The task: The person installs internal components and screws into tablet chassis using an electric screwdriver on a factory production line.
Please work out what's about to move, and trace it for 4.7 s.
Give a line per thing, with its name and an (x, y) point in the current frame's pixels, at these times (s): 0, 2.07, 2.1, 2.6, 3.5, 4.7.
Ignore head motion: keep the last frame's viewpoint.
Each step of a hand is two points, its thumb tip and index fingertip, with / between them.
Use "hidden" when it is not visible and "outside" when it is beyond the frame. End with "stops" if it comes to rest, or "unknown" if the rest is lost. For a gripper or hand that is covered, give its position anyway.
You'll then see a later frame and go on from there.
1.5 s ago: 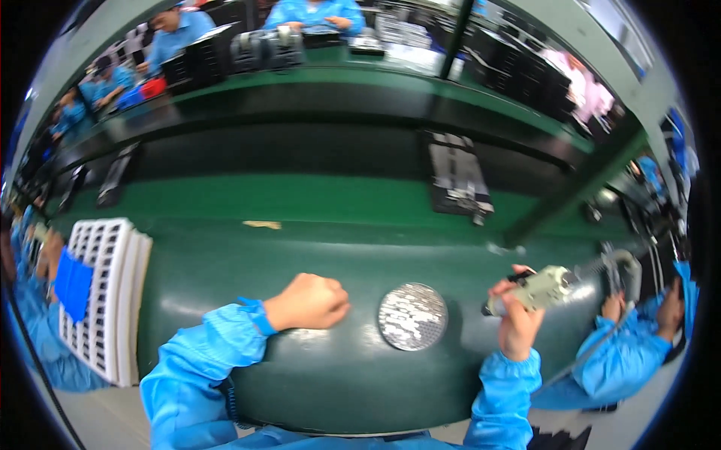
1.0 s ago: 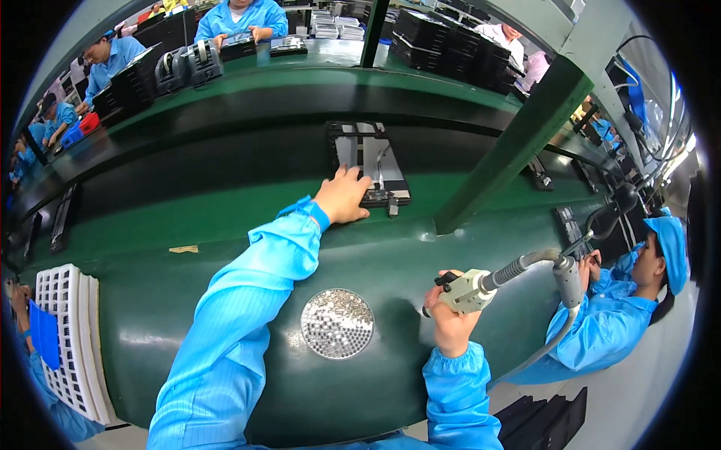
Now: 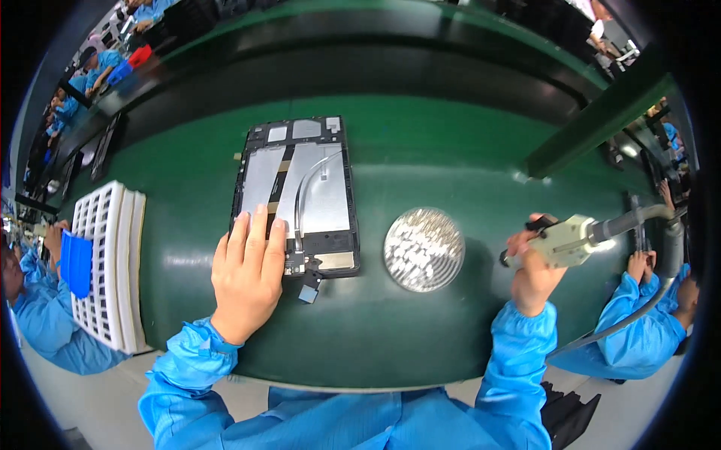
pale green electric screwdriver: (561, 242) (508, 264) (503, 261) (481, 250) (396, 283) (478, 246)
black and silver tablet chassis: (295, 197) (305, 201) (305, 200) (301, 206) (303, 217) (304, 209)
left hand: (273, 248)/(278, 220) (350, 294)/(364, 280) (350, 294)/(364, 280) (348, 301)/(363, 286) (355, 306)/(363, 288) (354, 302)/(368, 289)
right hand: (525, 245)/(536, 214) (472, 266)/(494, 223) (467, 266)/(489, 224) (451, 259)/(470, 222) (379, 300)/(400, 260) (444, 254)/(463, 217)

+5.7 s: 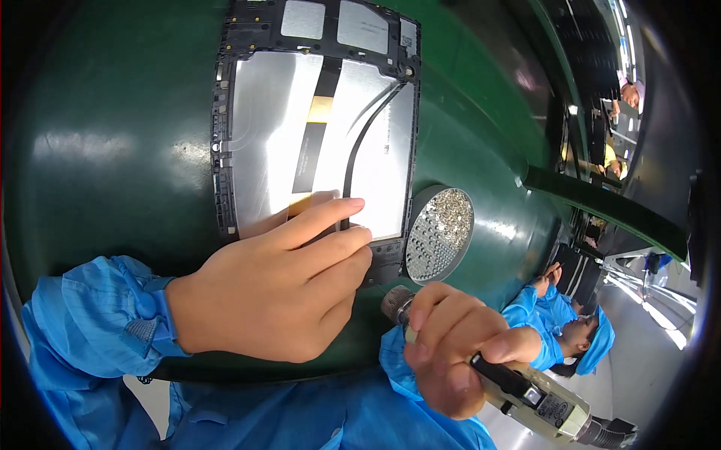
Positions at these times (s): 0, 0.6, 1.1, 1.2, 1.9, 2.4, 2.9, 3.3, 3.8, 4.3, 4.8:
pale green electric screwdriver: (518, 389) (512, 410) (563, 311) (561, 309) (550, 308) (545, 291) (559, 291) (556, 311) (551, 302) (548, 305) (563, 323)
black and silver tablet chassis: (318, 141) (307, 144) (383, 187) (409, 202) (544, 268) outside hidden hidden hidden hidden hidden
left hand: (333, 290)/(336, 281) (337, 299)/(349, 284) (333, 295)/(346, 279) (332, 294)/(342, 281) (316, 283)/(339, 268) outside (365, 127)/(377, 120) (361, 129)/(384, 119) (368, 132)/(381, 122) (365, 133)/(377, 124) (364, 118)/(376, 111)
right hand: (450, 381)/(501, 349) (432, 387)/(488, 358) (542, 292)/(565, 269) (539, 289)/(560, 268) (527, 281)/(548, 266) (521, 266)/(540, 256) (536, 266)/(551, 248) (519, 290)/(549, 259) (512, 279)/(540, 252) (510, 286)/(541, 257) (549, 303)/(564, 286)

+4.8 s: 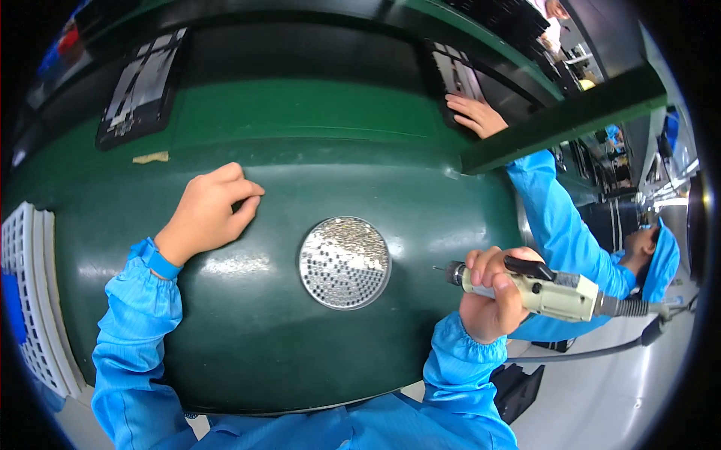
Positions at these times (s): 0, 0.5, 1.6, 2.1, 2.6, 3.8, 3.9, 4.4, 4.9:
pale green electric screwdriver: (543, 292) (496, 269) (469, 267) (462, 265) (460, 267) (469, 276) (478, 278) (497, 274) (503, 257)
left hand: (251, 202)/(256, 193) (341, 146)/(332, 145) (346, 145)/(326, 165) (348, 145)/(332, 164) (313, 161)/(290, 173) (244, 194)/(230, 204) (254, 193)/(236, 205) (270, 192)/(252, 205) (274, 192)/(253, 203)
right hand: (502, 278)/(522, 248) (453, 264)/(477, 236) (431, 265)/(459, 235) (424, 265)/(446, 240) (422, 267)/(441, 244) (423, 272)/(443, 252) (430, 273)/(450, 255) (453, 267)/(468, 250) (461, 258)/(460, 256)

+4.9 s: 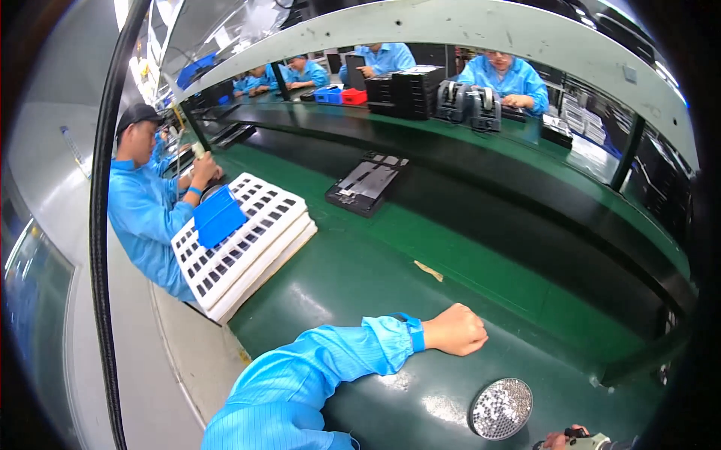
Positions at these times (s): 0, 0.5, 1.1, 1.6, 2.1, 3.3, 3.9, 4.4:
right hand: (561, 434)/(562, 433) (563, 434)/(558, 437) (563, 434)/(559, 436) (558, 433)/(573, 427) stops

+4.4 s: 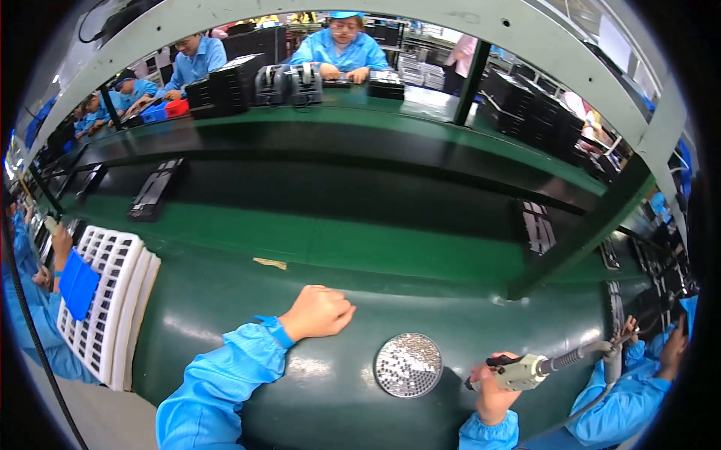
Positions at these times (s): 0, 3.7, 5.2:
pale green electric screwdriver: (519, 372) hidden (532, 362)
right hand: (485, 369)/(501, 354) (509, 364)/(525, 348) (497, 356)/(510, 342)

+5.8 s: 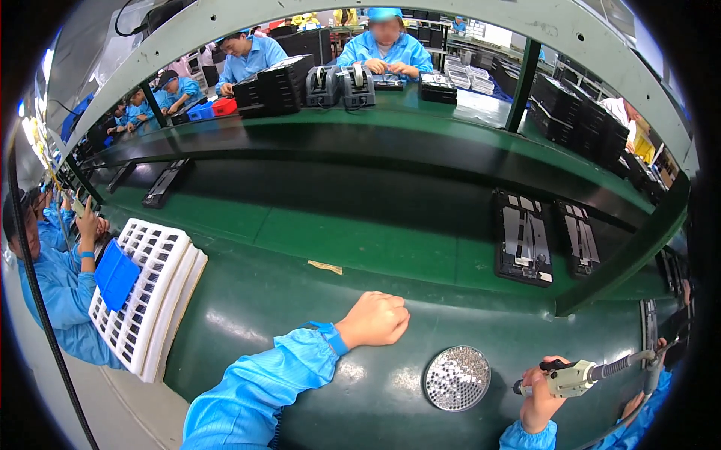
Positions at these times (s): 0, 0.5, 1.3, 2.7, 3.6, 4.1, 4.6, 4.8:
pale green electric screwdriver: (569, 379) (571, 379) (568, 380) (579, 387) (585, 354) (579, 360) (579, 364) (576, 367)
black and silver tablet chassis: (523, 237) (523, 237) (523, 237) (409, 285) (293, 347) (314, 351) (312, 348) (318, 347)
left hand: (407, 318)/(393, 322) (408, 318)/(394, 322) (424, 289)/(413, 285) (327, 348)/(331, 335) (323, 411)/(327, 391) (337, 430)/(336, 398) (330, 422)/(331, 402) (330, 423)/(333, 404)
right hand: (539, 372)/(552, 357) (540, 373)/(554, 358) (534, 372)/(550, 360) (545, 377)/(562, 364) (544, 361)/(550, 345) (550, 351)/(546, 356) (551, 355)/(560, 343) (548, 358)/(558, 346)

